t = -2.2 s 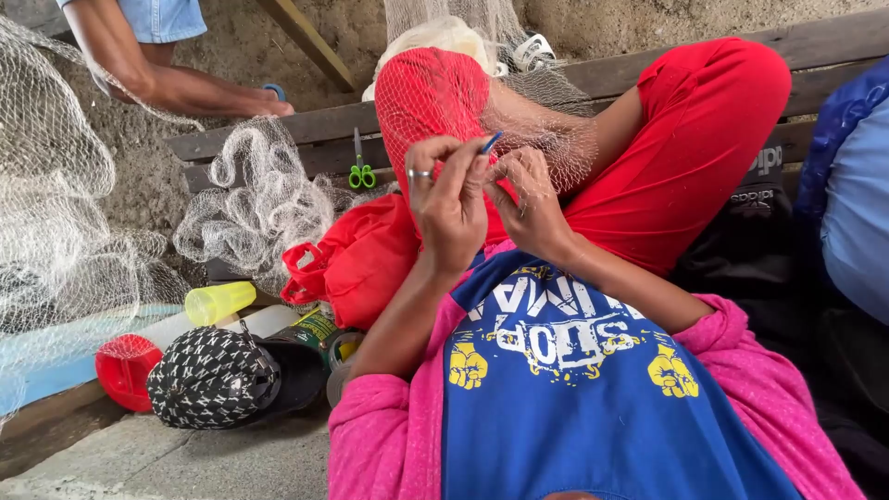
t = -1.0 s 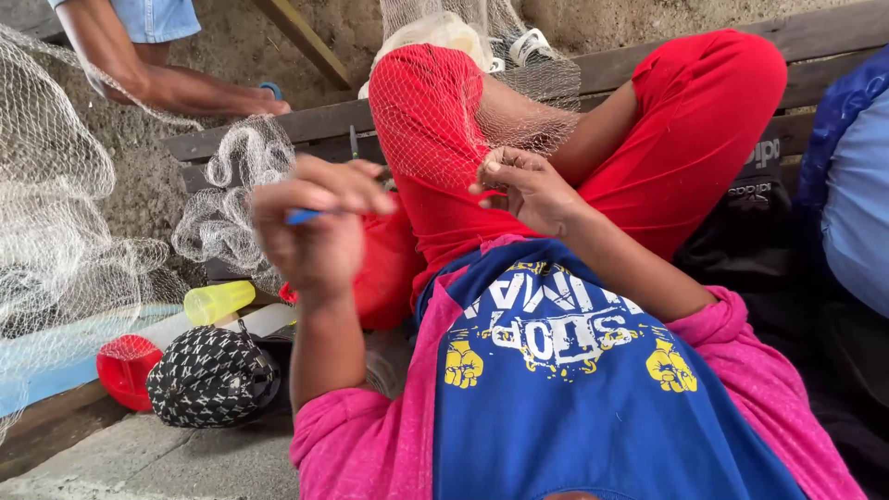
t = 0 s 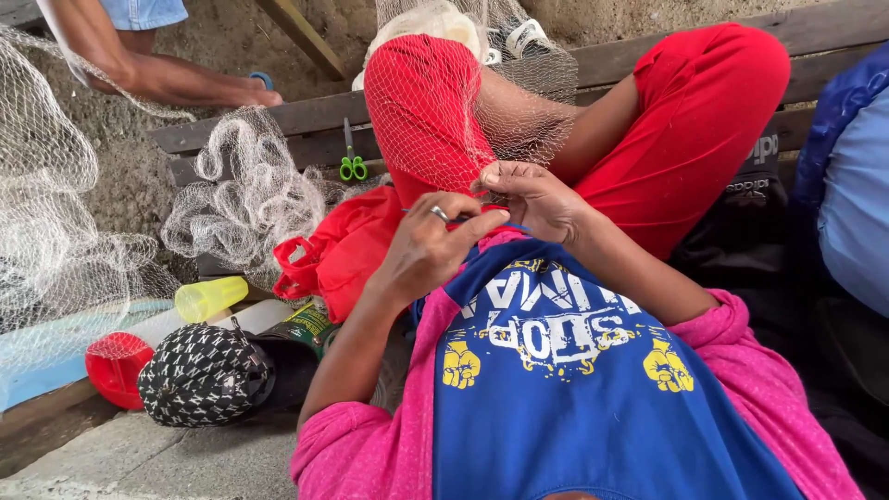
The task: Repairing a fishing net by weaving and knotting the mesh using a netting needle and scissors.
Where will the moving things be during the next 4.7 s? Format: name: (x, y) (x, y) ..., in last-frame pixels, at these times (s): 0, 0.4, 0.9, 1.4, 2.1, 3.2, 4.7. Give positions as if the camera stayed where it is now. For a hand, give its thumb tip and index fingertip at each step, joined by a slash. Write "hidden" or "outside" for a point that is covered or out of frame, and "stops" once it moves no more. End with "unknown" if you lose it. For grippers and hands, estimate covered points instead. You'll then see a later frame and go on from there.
blue netting needle: (451, 217) (467, 214) hidden hidden hidden (609, 234) (432, 190)
left hand: (476, 218)/(502, 216) (466, 212)/(490, 208) (493, 297)/(511, 289) (519, 283)/(541, 265) (587, 283)/(603, 271) (577, 223)/(594, 215) (447, 188)/(459, 187)
right hand: (487, 181)/(483, 178) (483, 183)/(482, 181) (496, 187)/(494, 189) (497, 193)/(494, 195) (505, 199)/(498, 198) (513, 198)/(505, 199) (497, 193)/(487, 196)

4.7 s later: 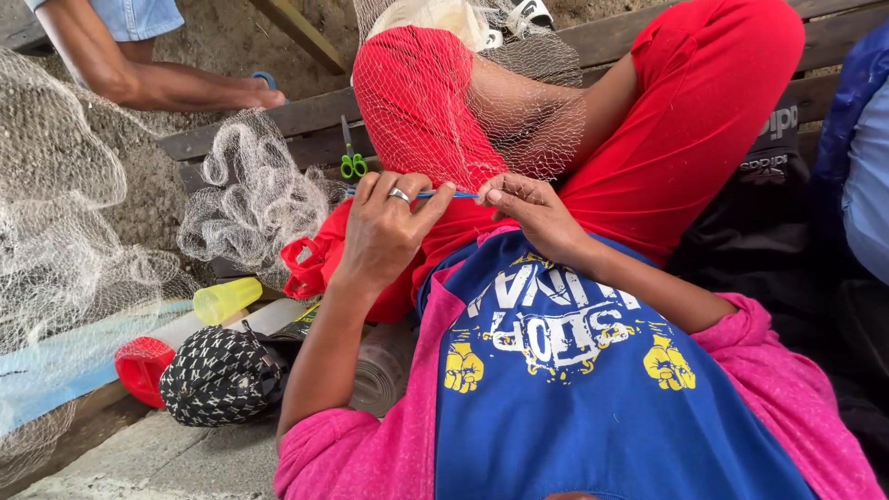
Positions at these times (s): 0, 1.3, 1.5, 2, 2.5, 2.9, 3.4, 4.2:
blue netting needle: (417, 194) (404, 243) hidden hidden hidden hidden hidden hidden
white mesh fishing net: (468, 100) (458, 90) (454, 90) (445, 98) (447, 96) (443, 101) (444, 107) (449, 91)
left hand: (432, 192)/(445, 190) (403, 244)/(410, 217) (468, 275)/(482, 251) (485, 301)/(519, 295) (503, 302)/(541, 301) (503, 303)/(544, 309) (526, 292)/(577, 298) (554, 271)/(602, 263)
right hand: (486, 192)/(478, 195) (488, 158)/(479, 166) (486, 169)/(479, 174) (451, 183)/(456, 193) (467, 168)/(470, 180) (471, 184)/(473, 186) (485, 206)/(486, 202) (513, 135)/(514, 143)

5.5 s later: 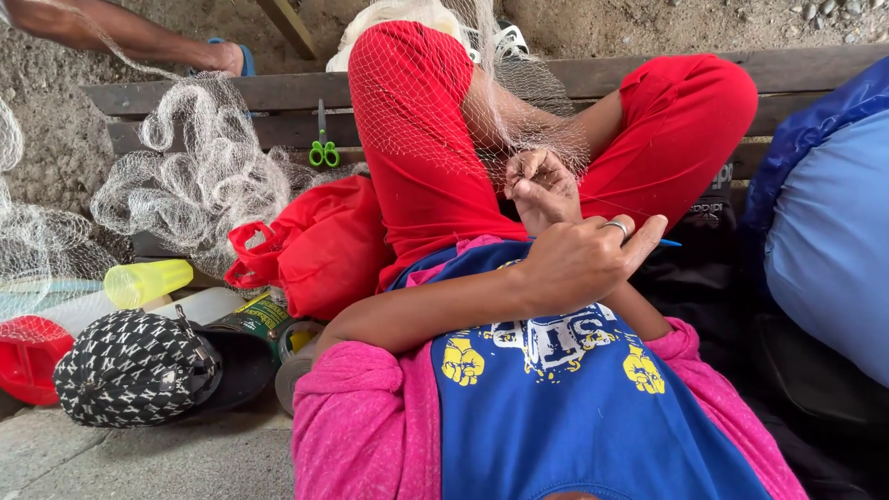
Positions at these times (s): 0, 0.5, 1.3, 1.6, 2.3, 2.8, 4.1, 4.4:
blue netting needle: (642, 240) (466, 154) (512, 162) (586, 213) outside outside (515, 136) (545, 155)
white mesh fishing net: (469, 97) (470, 89) (475, 83) (481, 89) (517, 107) (510, 119) (498, 82) (498, 76)
left hand: (617, 239)/(658, 215) (462, 158)/(480, 152) (517, 164)/(532, 156) (582, 204)/(597, 202) outside outside (517, 133)/(525, 138) (556, 165)/(567, 160)
right hand: (517, 185)/(529, 175) (544, 152)/(538, 157) (533, 153)/(524, 157) (533, 151)/(531, 158) (533, 167)/(545, 161) (499, 179)/(506, 174) (561, 128)/(542, 126) (546, 131)/(530, 133)

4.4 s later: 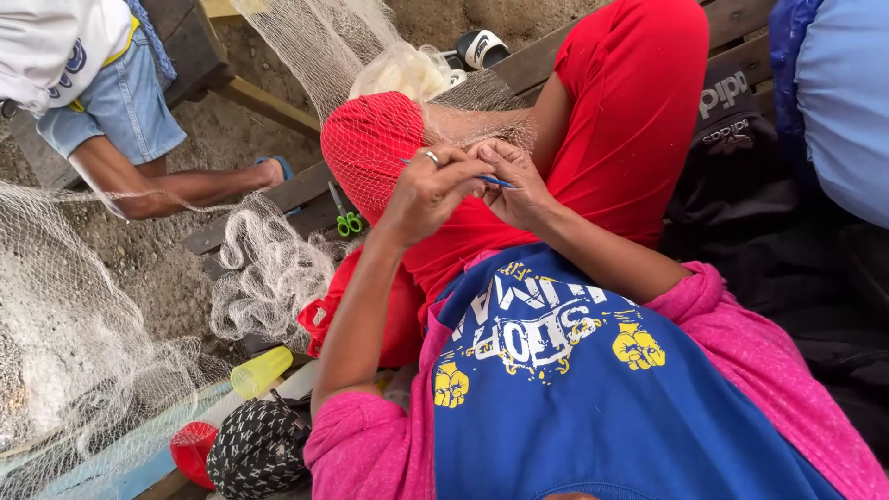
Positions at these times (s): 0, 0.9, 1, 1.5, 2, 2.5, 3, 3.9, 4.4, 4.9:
blue netting needle: (469, 175) (777, 296) (786, 295) (797, 287) (622, 157) (433, 236) (433, 230) (458, 216) (471, 211) (453, 174)
white mesh fishing net: (417, 119) (419, 147) (418, 144) (414, 145) (414, 143) (413, 146) (415, 145) (424, 140) stops
left hand: (485, 179)/(492, 171) (781, 299)/(841, 321) (790, 288)/(860, 321) (794, 282)/(873, 309) (665, 189)/(653, 128) (427, 244)/(434, 229) (432, 237)/(440, 220) (462, 217)/(458, 209) (473, 213)/(472, 216) (457, 183)/(473, 176)
right hand: (481, 145)/(471, 151) (484, 195)/(476, 189) (486, 194)/(479, 186) (479, 196)/(482, 186) (485, 187)/(486, 191) (470, 215)/(468, 214) (465, 211)/(468, 210) (456, 220)/(470, 222) (458, 216)/(466, 217) (456, 206)/(460, 204)

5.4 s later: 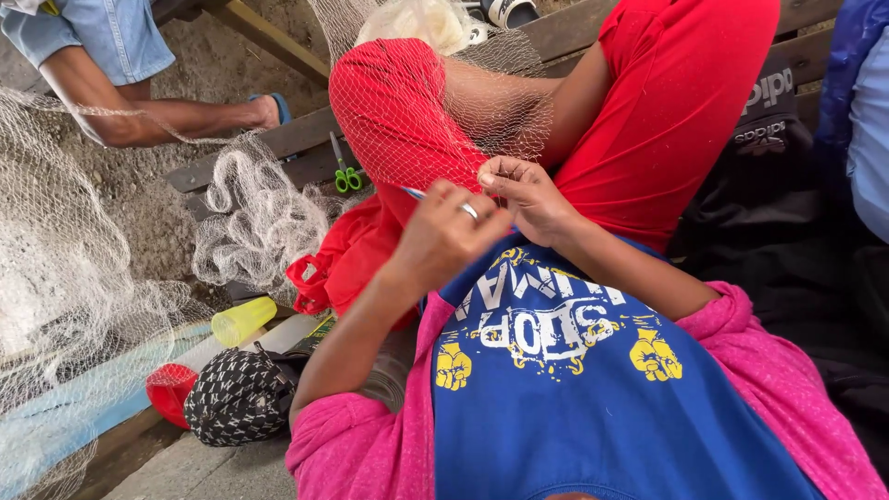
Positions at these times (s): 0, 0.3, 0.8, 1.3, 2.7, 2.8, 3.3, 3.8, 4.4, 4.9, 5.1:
blue netting needle: (438, 203) (494, 244) hidden hidden (593, 270) (592, 271) (602, 253) (601, 252) (481, 189) (454, 174) (467, 174)
left hand: (502, 213)/(503, 216) (542, 300)/(546, 304) (478, 273)/(493, 247) (537, 266)/(549, 249) (567, 275)/(587, 263) (565, 275)/(585, 265) (581, 251)/(603, 241) (578, 250)/(591, 252) (475, 201)/(490, 178) (467, 175)/(482, 170) (480, 176)/(491, 169)
right hand: (479, 177)/(480, 180) (477, 192)/(476, 194) (487, 174)/(487, 174) (491, 176)/(491, 179) (526, 121)/(525, 122) (525, 123)/(523, 123) (535, 141)/(536, 139) (526, 166)/(527, 161) (531, 149)/(531, 158) (534, 154)/(536, 158) (530, 157)/(532, 160)

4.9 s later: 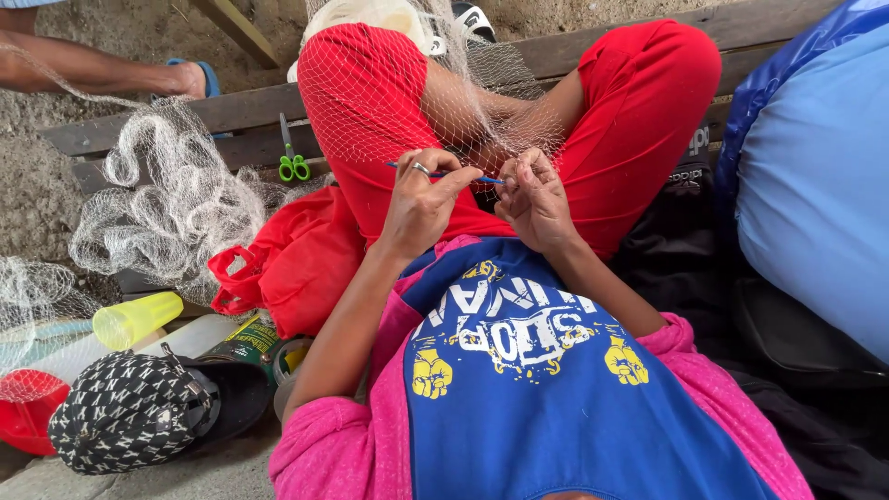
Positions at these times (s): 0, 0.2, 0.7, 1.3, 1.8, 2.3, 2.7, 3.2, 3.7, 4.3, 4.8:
blue netting needle: (447, 174) (464, 175) (517, 194) (300, 204) (341, 118) (346, 120) (434, 193) (483, 181) (551, 203) (476, 228) (449, 154)
white mesh fishing net: (433, 94) (438, 93) (438, 95) (436, 97) (452, 105) (448, 103) (438, 95) stops
left hand: (459, 177)/(478, 174) (476, 179)/(490, 173) (535, 200)/(543, 203) (299, 205)/(285, 192) (316, 118)/(307, 95) (325, 121)/(326, 92) (434, 199)/(442, 186) (482, 185)/(486, 173) (525, 203)/(513, 206) (478, 198)/(450, 154) (439, 142)/(444, 134)
right hand: (523, 166)/(523, 170) (521, 168)/(521, 171) (512, 166)/(512, 170) (510, 160)/(517, 163) (488, 190)/(494, 177) (493, 181)/(499, 180) (517, 156)/(519, 155) (516, 159)/(513, 156) (504, 171)/(496, 165) (511, 155)/(509, 152) (512, 160)/(510, 157)

